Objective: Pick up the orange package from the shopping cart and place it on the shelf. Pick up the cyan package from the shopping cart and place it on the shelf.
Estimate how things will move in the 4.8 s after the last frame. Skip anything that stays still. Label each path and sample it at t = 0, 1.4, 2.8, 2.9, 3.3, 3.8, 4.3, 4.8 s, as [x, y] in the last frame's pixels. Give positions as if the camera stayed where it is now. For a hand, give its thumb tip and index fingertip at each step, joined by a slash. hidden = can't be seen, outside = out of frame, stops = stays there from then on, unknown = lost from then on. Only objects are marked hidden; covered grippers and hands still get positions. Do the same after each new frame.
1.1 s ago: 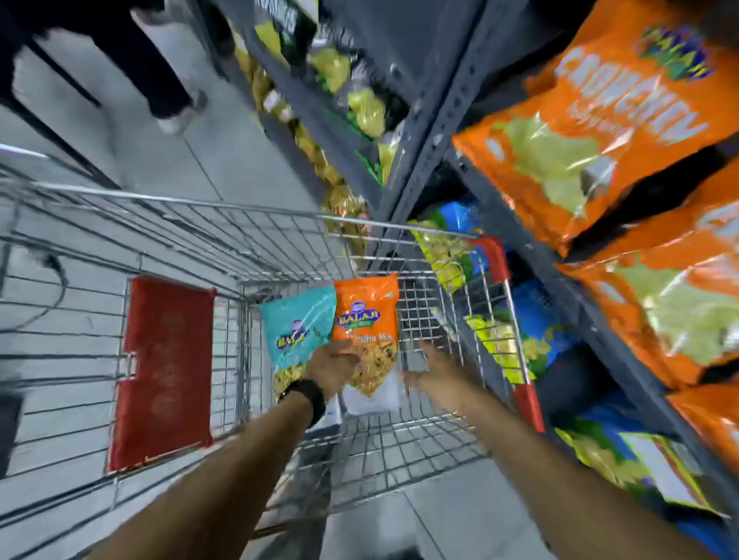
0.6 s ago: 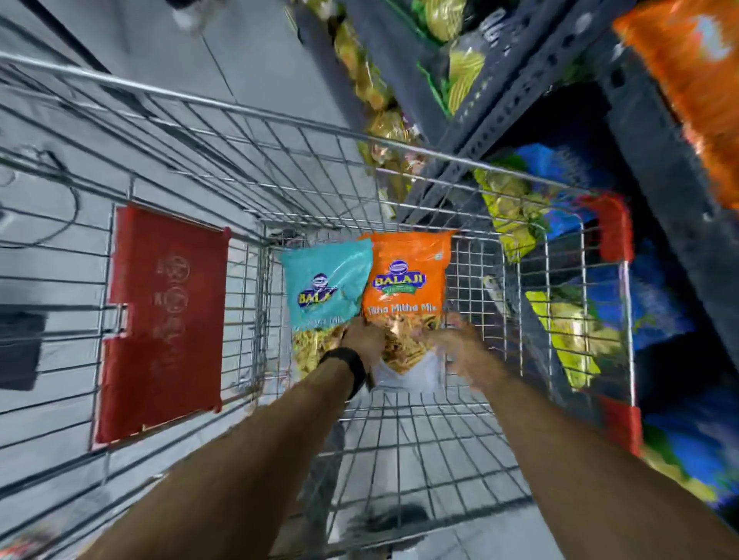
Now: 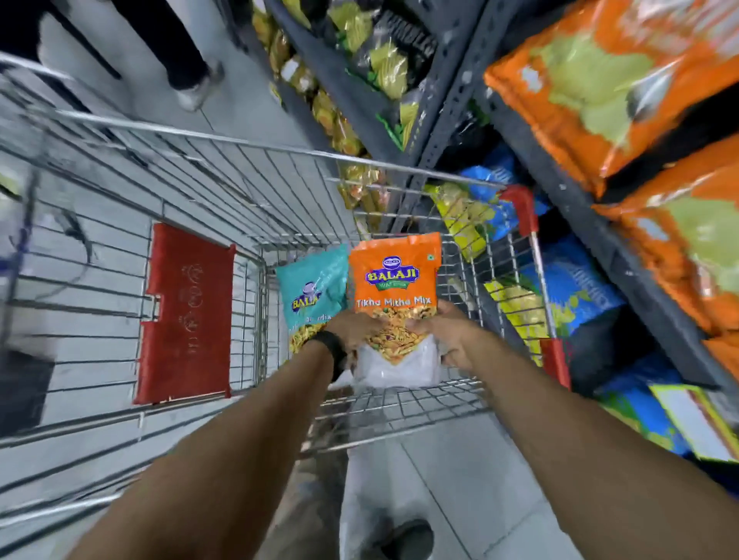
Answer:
cyan Balaji Khatta Mitha Mix pouch: [312, 309] [312, 309] [312, 309] [312, 309] [314, 316] [325, 322] [371, 308] hidden

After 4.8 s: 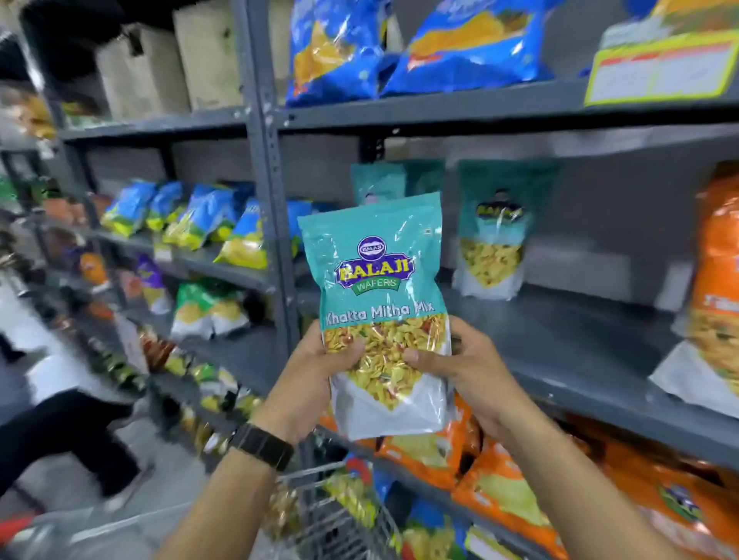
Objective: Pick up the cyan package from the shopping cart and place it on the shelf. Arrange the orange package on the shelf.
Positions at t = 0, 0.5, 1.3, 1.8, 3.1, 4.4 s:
orange Balaji Tikha Mitha Mix pouch: [714, 303] [714, 303] [714, 303] [714, 303] outside outside
cyan Balaji Khatta Mitha Mix pouch: [382, 316] [474, 257] [469, 254] [463, 252] [481, 255] [481, 255]
cyan Balaji Khatta Mitha Mix pouch: [379, 187] [379, 187] [352, 220] [352, 228] [426, 252] [426, 252]
left hand: [366, 352]/[360, 321] [458, 278]/[455, 253] [399, 290]/[347, 241] [390, 289]/[343, 238] outside outside
right hand: [408, 365]/[411, 335] [481, 291]/[496, 272] [416, 295]/[490, 248] [415, 304]/[470, 250] outside outside

